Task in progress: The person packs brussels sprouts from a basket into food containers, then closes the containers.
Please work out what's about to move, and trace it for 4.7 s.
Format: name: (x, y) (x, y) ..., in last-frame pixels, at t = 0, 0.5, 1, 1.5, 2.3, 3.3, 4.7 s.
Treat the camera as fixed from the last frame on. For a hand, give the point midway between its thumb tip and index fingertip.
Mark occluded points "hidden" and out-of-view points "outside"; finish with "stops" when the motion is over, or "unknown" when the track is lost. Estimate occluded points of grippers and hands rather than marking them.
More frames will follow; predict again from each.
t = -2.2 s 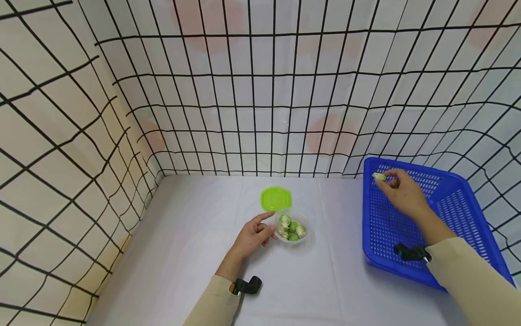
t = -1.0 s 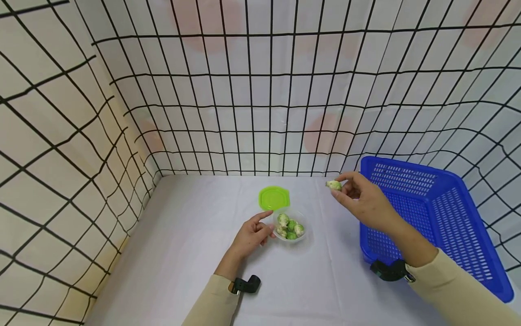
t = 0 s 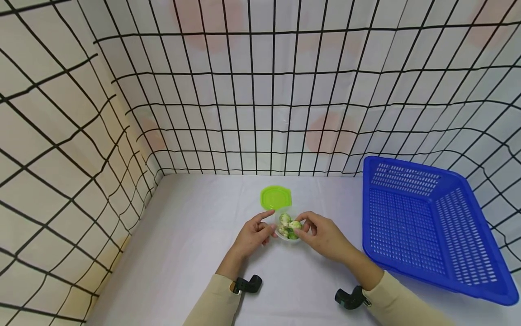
green plastic lid: (276, 197) (276, 197) (276, 197) (276, 197) (276, 197) (280, 197) (290, 186)
left hand: (279, 218) (279, 217) (279, 218) (279, 218) (265, 207) (268, 207) (276, 196)
right hand: (298, 228) (295, 229) (294, 228) (298, 222) (303, 201) (298, 204) (309, 193)

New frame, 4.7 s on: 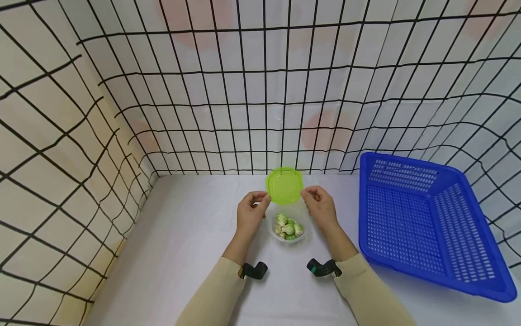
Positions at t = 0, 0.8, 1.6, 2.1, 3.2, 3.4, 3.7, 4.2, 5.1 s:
green plastic lid: (285, 186) (289, 222) stops
left hand: (272, 196) (276, 220) (275, 218) (274, 219) (275, 222) stops
right hand: (305, 192) (314, 222) (308, 222) (305, 223) (305, 221) (306, 222) (305, 218) (306, 218) (309, 214)

